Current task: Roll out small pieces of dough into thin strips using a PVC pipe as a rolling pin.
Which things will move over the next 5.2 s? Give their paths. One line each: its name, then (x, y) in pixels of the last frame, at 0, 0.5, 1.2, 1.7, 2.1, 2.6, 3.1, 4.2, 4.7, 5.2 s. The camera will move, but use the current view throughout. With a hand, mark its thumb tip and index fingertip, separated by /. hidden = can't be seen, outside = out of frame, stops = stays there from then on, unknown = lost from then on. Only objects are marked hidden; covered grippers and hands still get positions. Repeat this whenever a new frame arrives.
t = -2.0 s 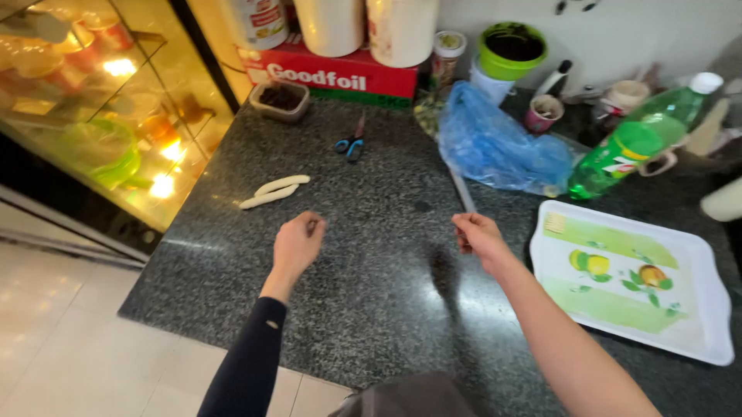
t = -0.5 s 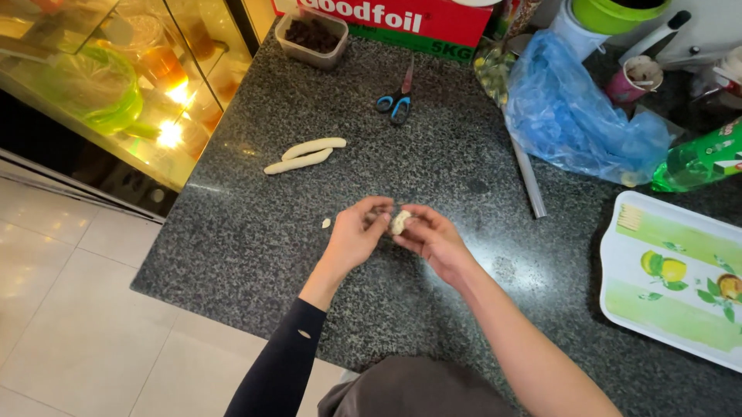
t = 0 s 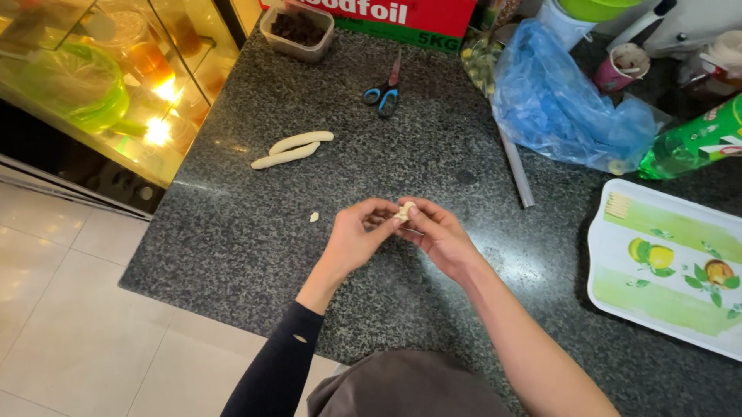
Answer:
small dough piece: hidden hidden hidden hidden (367, 203) (347, 227) (352, 234) stops
left hand: (399, 220)/(398, 209) (396, 220)/(397, 209) (398, 219)/(398, 212) (393, 212)/(390, 211) (370, 203)/(368, 206) (349, 230)/(353, 222) (382, 228)/(375, 210) (346, 210)/(351, 205) (396, 223)/(392, 211) (391, 220)/(392, 211)
right hand: (412, 207)/(400, 202) (404, 224)/(398, 199) (405, 219)/(397, 206) (414, 211)/(405, 203) (415, 214)/(414, 202) (406, 217)/(400, 213) (403, 219)/(396, 214) (410, 213)/(401, 206) (407, 215)/(402, 207) (405, 217)/(401, 211)

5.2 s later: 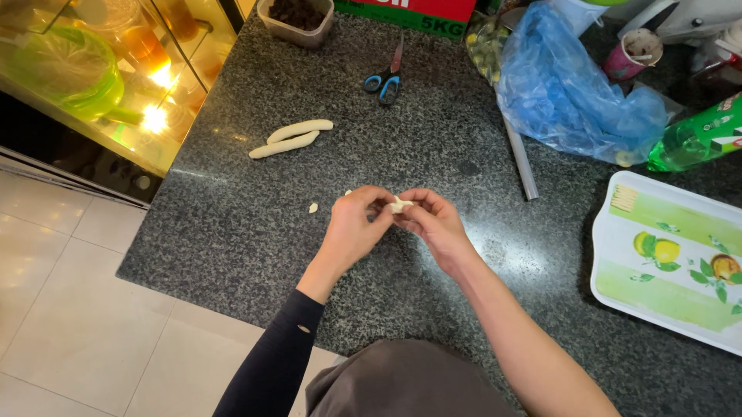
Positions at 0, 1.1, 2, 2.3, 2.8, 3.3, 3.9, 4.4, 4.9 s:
small dough lump: (400, 205) (397, 211) (392, 215) (392, 218) (392, 216) (392, 219) (385, 220) (378, 221) (385, 220)
small dough piece: hidden (339, 206) hidden hidden hidden (337, 221) stops
small dough piece: hidden hidden hidden hidden hidden (344, 196) (318, 191) stops
left hand: (391, 209)/(392, 199) (331, 202)/(337, 194) (373, 210)/(378, 198) (384, 213)/(392, 204) (383, 217)/(385, 201) (341, 198)/(340, 189) (312, 191)/(314, 174) (373, 225)/(378, 216) (317, 233)/(311, 230)
right hand: (405, 205)/(401, 199) (405, 209)/(398, 201) (399, 216)/(390, 201) (395, 220)/(389, 206) (395, 212)/(386, 208) stops

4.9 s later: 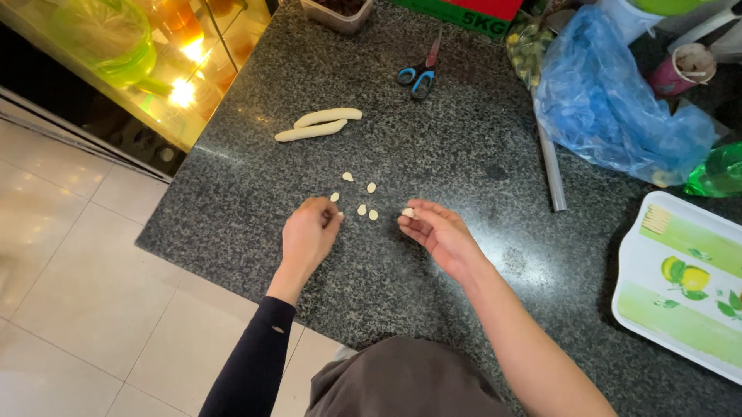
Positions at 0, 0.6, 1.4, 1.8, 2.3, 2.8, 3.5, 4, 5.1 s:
small dough lump: (409, 213) (391, 215) (394, 212) (389, 213) (388, 213) (388, 208) (385, 207) (343, 189) (454, 249)
small dough piece: hidden hidden hidden (335, 203) (306, 210) stops
small dough piece: hidden hidden hidden hidden hidden hidden (338, 193) (295, 202) (337, 195)
left hand: (339, 218)/(334, 215) (385, 223)/(393, 205) (388, 220)/(387, 207) (330, 202)/(332, 190) (299, 202)/(300, 188) (386, 213)/(394, 198) (335, 192)/(338, 181) (276, 196)/(286, 189) (452, 254)/(455, 209)
right hand: (416, 208)/(409, 203) (397, 216)/(393, 204) (399, 213)/(393, 202) (397, 210)/(390, 204) (394, 210)/(383, 204) (396, 205)/(388, 210) (393, 204)/(383, 203) (344, 184)/(346, 183) (458, 250)/(450, 245)

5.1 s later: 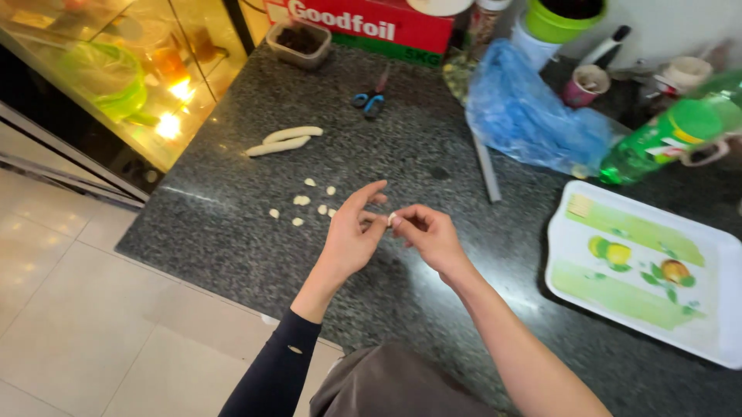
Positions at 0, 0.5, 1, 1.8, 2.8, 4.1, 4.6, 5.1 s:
grey PVC pipe: (485, 166) (485, 166) (485, 166) (485, 166) (485, 166) (443, 209) (435, 248) (433, 238)
small dough lump: (391, 219) (445, 250) (441, 229) (435, 207) (442, 234) stops
left hand: (386, 219)/(385, 183) (445, 256)/(443, 253) (439, 234)/(441, 230) (435, 205)/(432, 203) (438, 249)/(441, 233) (436, 243)/(437, 216) (434, 241)/(429, 214) (429, 210)/(427, 187)
right hand: (395, 220)/(391, 220) (460, 257)/(448, 250) (444, 234)/(437, 239) (479, 184)/(490, 170) (446, 258)/(445, 233) (477, 228)/(481, 214) (460, 240)/(462, 221) (456, 214)/(464, 190)

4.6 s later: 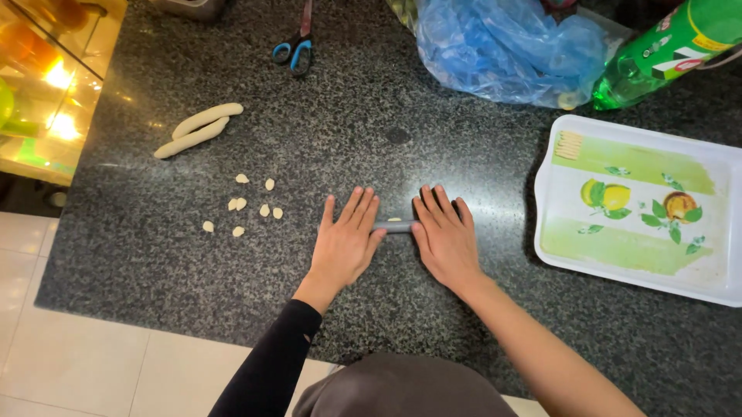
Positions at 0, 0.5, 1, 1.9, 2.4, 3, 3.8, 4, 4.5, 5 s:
grey PVC pipe: (394, 227) (391, 214) (390, 208) (390, 229) (364, 195) (353, 191) stops
left hand: (385, 230)/(376, 197) (377, 191)/(371, 161) (374, 218)/(378, 188) (376, 217)/(371, 187) (350, 221)/(352, 194) (394, 239)/(395, 216) (393, 245)/(389, 218) (393, 244)/(390, 217) (393, 247)/(388, 220) (392, 250)/(388, 222)
right hand: (415, 225)/(417, 199) (410, 190)/(416, 157) (413, 219)/(417, 201) (415, 214)/(417, 186) (431, 214)/(435, 196) (413, 236)/(412, 221) (401, 246)/(398, 222) (400, 247)/(398, 222) (400, 253)/(397, 226) (399, 255)/(398, 226)

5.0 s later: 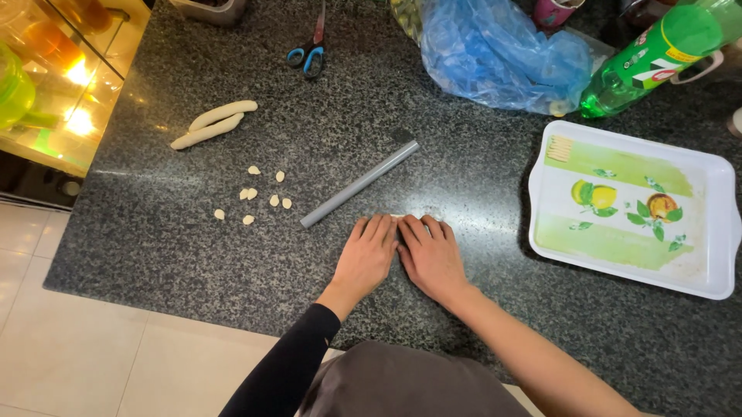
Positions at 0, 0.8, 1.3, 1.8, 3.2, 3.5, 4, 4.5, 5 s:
small dough lump: (398, 218) (400, 226) (397, 225) (398, 229) hidden (408, 215) (409, 218) (409, 226) (411, 224)
left hand: (394, 244)/(391, 218) (395, 245)/(393, 224) (394, 254)/(390, 227) (394, 257)/(391, 231) (408, 245)/(402, 212) (411, 243)/(402, 212) (409, 244)/(402, 211) (416, 256)/(410, 223) (409, 254)/(403, 221)
right hand: (400, 249)/(400, 221) (401, 249)/(402, 224) (400, 257)/(400, 231) (402, 261)/(400, 233) (412, 247)/(412, 217) (412, 245)/(415, 212) (414, 244)/(420, 212) (412, 258)/(417, 224) (415, 253)/(419, 221)

